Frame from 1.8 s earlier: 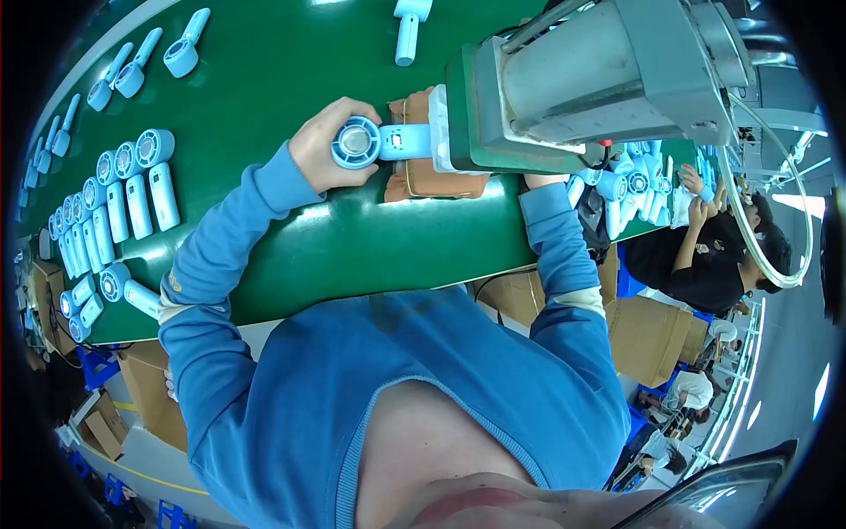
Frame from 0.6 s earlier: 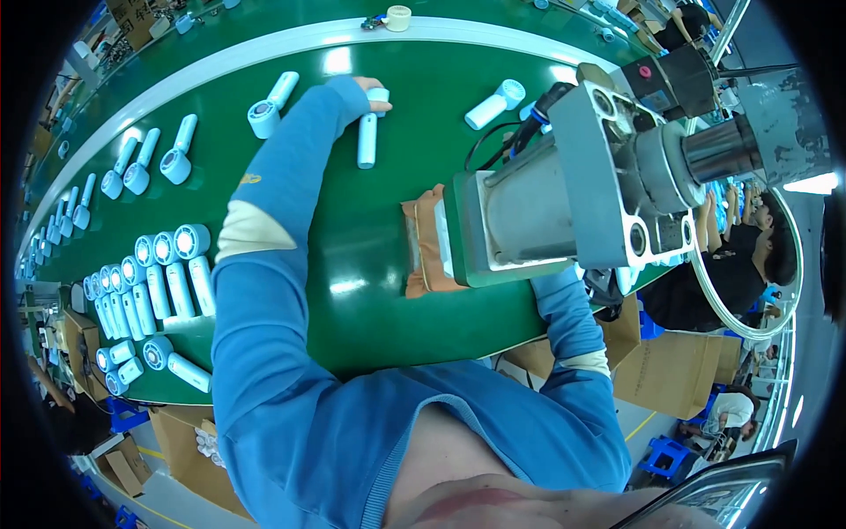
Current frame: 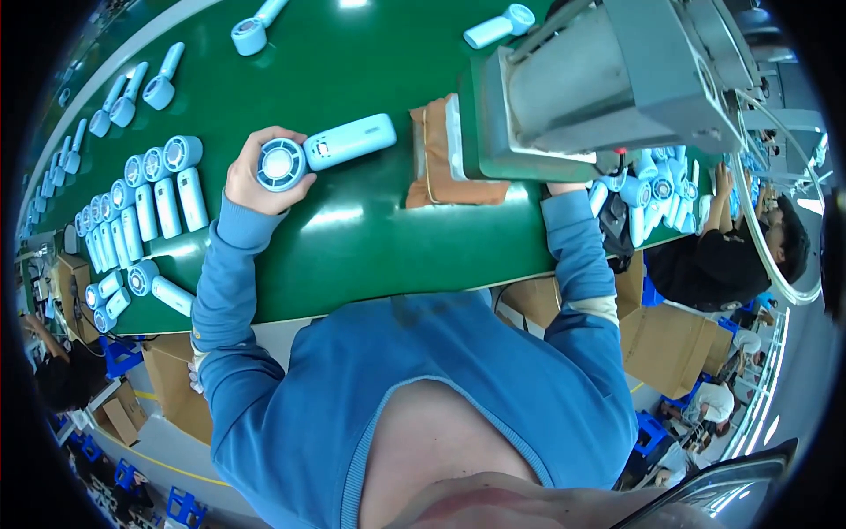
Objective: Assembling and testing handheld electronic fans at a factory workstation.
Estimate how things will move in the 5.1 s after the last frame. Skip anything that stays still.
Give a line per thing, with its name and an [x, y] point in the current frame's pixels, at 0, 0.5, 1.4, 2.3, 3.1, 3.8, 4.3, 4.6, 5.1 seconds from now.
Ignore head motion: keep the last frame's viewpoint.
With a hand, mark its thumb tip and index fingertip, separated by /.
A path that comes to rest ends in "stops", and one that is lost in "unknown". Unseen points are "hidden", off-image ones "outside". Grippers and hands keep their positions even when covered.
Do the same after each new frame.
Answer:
light blue handheld fan: [320, 148] [415, 152] [260, 25] [149, 81] stops
light blue handheld fan: [500, 26] [500, 26] [500, 26] [286, 96] [381, 157] [273, 13] stops
light blue handheld fan: hidden [475, 26] [475, 26] [475, 26] [475, 26] [475, 26] [361, 70] [346, 154] [380, 155]
left hand: [305, 179]/[290, 134] [409, 176]/[415, 134] [284, 37]/[254, 35] [274, 134]/[272, 92] [394, 188]/[405, 143] outside [353, 88]/[343, 51] [348, 178]/[333, 130] [406, 187]/[403, 135]
right hand: [528, 138]/[547, 113] [592, 153]/[564, 138] [565, 128]/[538, 109] [584, 132]/[559, 112] [565, 125]/[533, 107] [578, 161]/[551, 141] [589, 144]/[564, 118] [579, 138]/[556, 117] [569, 124]/[531, 106]

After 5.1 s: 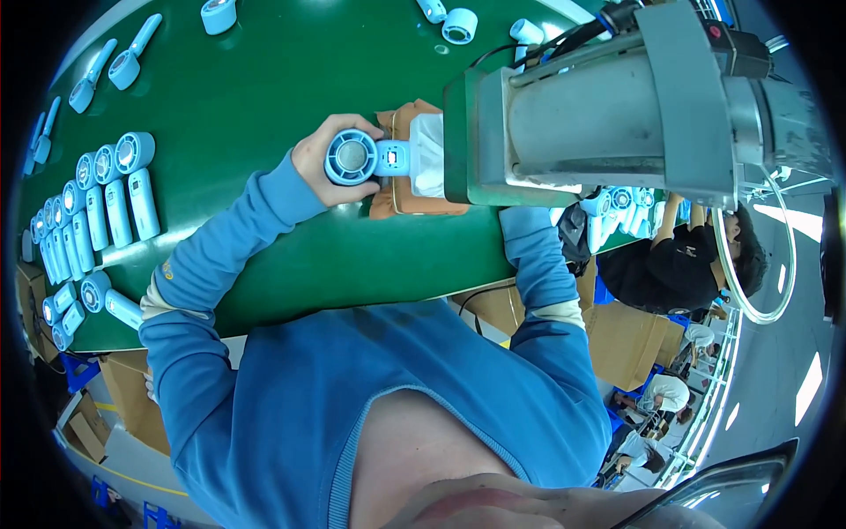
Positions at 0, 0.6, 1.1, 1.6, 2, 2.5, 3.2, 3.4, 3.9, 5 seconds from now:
light blue handheld fan: [368, 157] outside [118, 49] stops
light blue handheld fan: [447, 17] [447, 17] outside [308, 88] [244, 153] [339, 183] [371, 168] [355, 25] outside outside
light blue handheld fan: [525, 37] [525, 37] [525, 37] [525, 37] [525, 37] [525, 37] [525, 37] [525, 37] [525, 37] [381, 186]
left hand: [368, 185]/[371, 131] [316, 5]/outside [432, 24]/[393, 29] [264, 103]/[260, 55] [219, 177]/[214, 134] [290, 191]/[295, 136] [347, 182]/[374, 137] [339, 68]/[334, 22] outside [359, 176]/[346, 120]
right hand: [532, 126]/[496, 106] [545, 157]/[525, 135] [487, 147]/[486, 132] [506, 163]/[512, 156] [503, 159]/[499, 156] [504, 147]/[512, 127] [548, 145]/[527, 116] [551, 147]/[528, 115] [533, 155]/[513, 133] [505, 149]/[510, 142]

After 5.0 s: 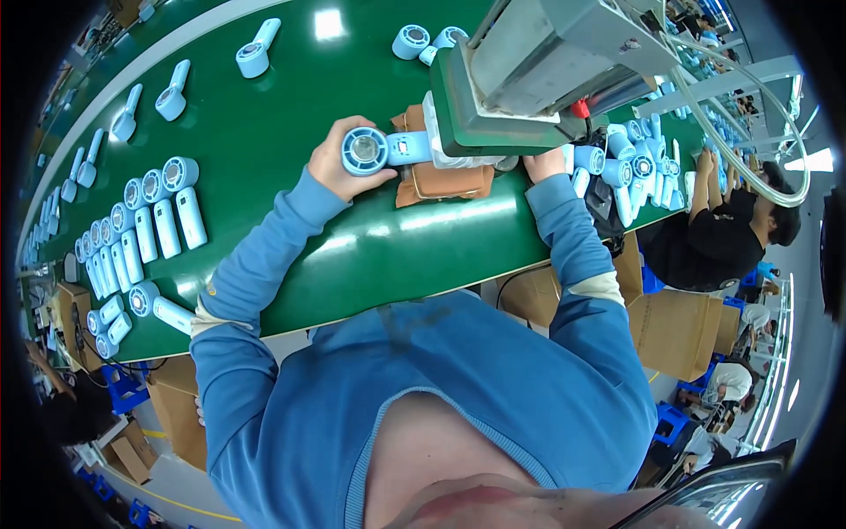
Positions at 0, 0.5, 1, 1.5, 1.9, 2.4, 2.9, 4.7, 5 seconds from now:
light blue handheld fan: [383, 149] [366, 124] [130, 95] stops
light blue handheld fan: [418, 46] [418, 46] [418, 46] [363, 81] [377, 133] [371, 122] [139, 98] stops
light blue handheld fan: [452, 40] [452, 40] [452, 40] [452, 40] [452, 40] [452, 40] [452, 40] [293, 25] [172, 72]
left hand: [384, 176]/[364, 127] [372, 160]/[376, 118] [324, 55]/[304, 24] [322, 118]/[315, 80] [373, 177]/[364, 133] [370, 169]/[381, 123] [339, 50]/[327, 21] [302, 59]/[275, 51] [344, 31]/[360, 8]
right hand: [523, 143]/[526, 136] [524, 147]/[529, 130] [496, 151]/[497, 144] [524, 162]/[526, 148] [518, 143]/[520, 128] [534, 143]/[532, 125] [551, 122]/[532, 106] [524, 155]/[520, 140] [560, 138]/[531, 118]

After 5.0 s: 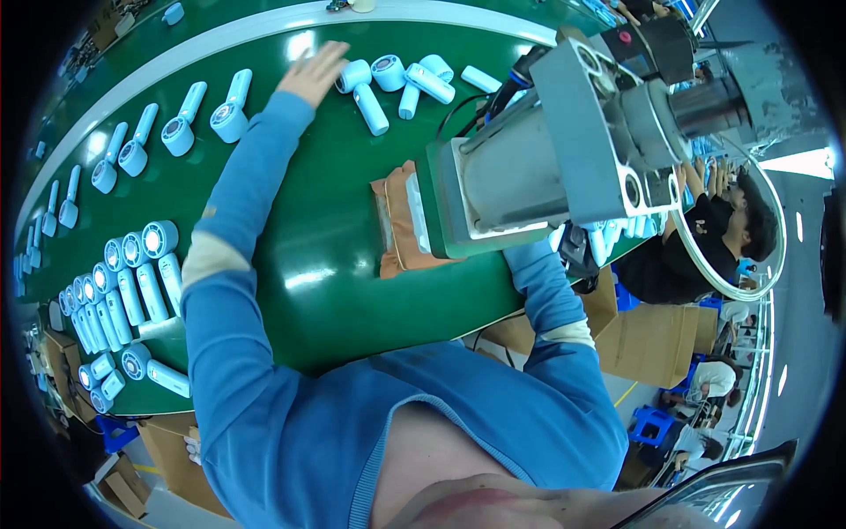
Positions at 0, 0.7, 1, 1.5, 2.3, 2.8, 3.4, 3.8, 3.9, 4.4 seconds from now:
light blue handheld fan: [361, 95] [303, 196] [361, 232] [364, 234] [105, 183] stops
light blue handheld fan: [411, 78] [411, 78] [411, 78] [411, 78] [318, 96] [260, 260] [368, 236] [349, 229] [295, 141] [126, 177]
light blue handheld fan: [419, 89] [419, 89] [419, 89] [419, 89] [419, 89] [419, 89] [419, 89] [419, 89] [419, 89] [243, 116]
left hand: [315, 78]/[331, 53] [290, 213]/[263, 176] [360, 241]/[337, 200] [365, 240]/[360, 192] [306, 93]/[289, 72] [260, 278]/[233, 239] [370, 251]/[347, 199] [360, 239]/[358, 195] [320, 183]/[303, 143] [239, 147]/[221, 129]
right hand: [536, 180]/[508, 161] [533, 167]/[507, 145] [538, 166]/[513, 145] [543, 182]/[518, 166] [545, 183]/[523, 163] [541, 167]/[519, 148] [536, 173]/[515, 155] [537, 175]/[510, 159] [539, 176]/[513, 162] [546, 177]/[518, 160]

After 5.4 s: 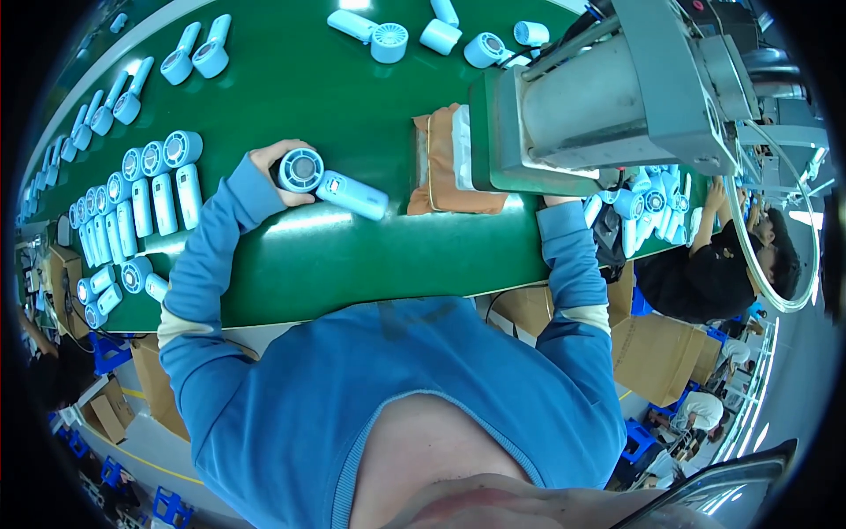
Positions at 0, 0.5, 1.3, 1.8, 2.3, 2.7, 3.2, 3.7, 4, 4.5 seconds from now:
light blue handheld fan: [328, 183] [404, 162] [235, 19] [123, 75] stops
light blue handheld fan: [371, 34] [371, 34] [371, 34] [300, 28] [377, 164] [422, 154] [264, 22] [168, 58] stops
light blue handheld fan: [442, 26] [442, 26] [442, 26] [442, 26] [442, 26] [442, 26] [442, 26] [442, 26] [251, 40] [312, 163]
left hand: [298, 196]/[304, 148] [385, 175]/[367, 129] [256, 36]/[228, 32] [290, 59]/[316, 26] [328, 183]/[318, 136] [400, 178]/[405, 129] [300, 57]/[273, 36] [297, 50]/[280, 20] [261, 69]/[235, 46] [270, 197]/[261, 156]
right hand: [556, 164]/[563, 149] [579, 140]/[557, 120] [581, 169]/[561, 149] [583, 157]/[565, 133] [590, 171]/[568, 149] [593, 164]/[566, 134] [590, 164]/[564, 140] [579, 174]/[554, 154] [585, 162]/[561, 143] [577, 142]/[557, 120]

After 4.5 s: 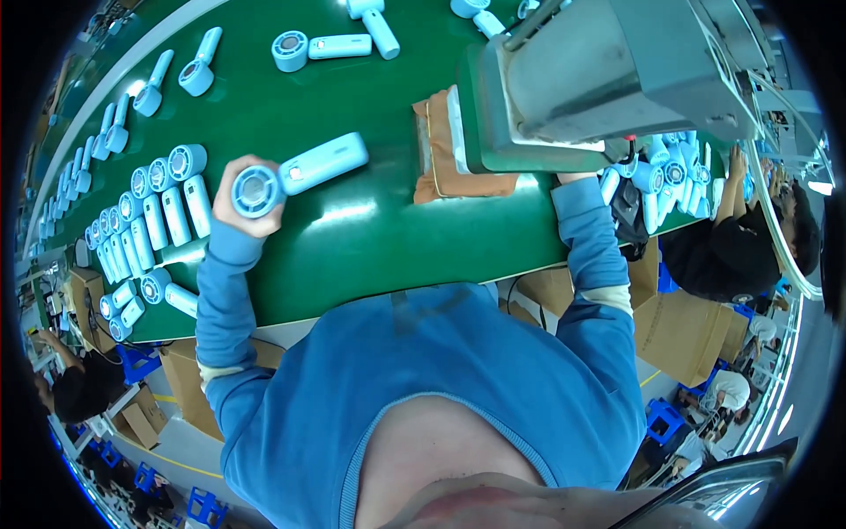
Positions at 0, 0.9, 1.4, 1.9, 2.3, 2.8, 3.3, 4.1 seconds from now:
light blue handheld fan: [293, 175] [304, 48] [177, 69] stops
light blue handheld fan: [319, 49] [319, 49] [267, 61] [324, 159] [399, 154] [385, 140] [295, 92] [193, 49]
light blue handheld fan: [374, 22] [374, 22] [374, 22] [374, 22] [374, 22] [374, 22] [374, 22] [346, 160]
left hand: [277, 203]/[263, 164] [324, 84]/[308, 50] [247, 75]/[230, 49] [313, 181]/[275, 145] [402, 176]/[372, 128] [383, 158]/[387, 108] [220, 37]/[202, 23] [338, 186]/[300, 146]
right hand: [590, 119]/[567, 97] [598, 120]/[565, 98] [596, 131]/[564, 112] [545, 121]/[546, 99] [596, 115]/[552, 112] [592, 145]/[571, 128] unknown

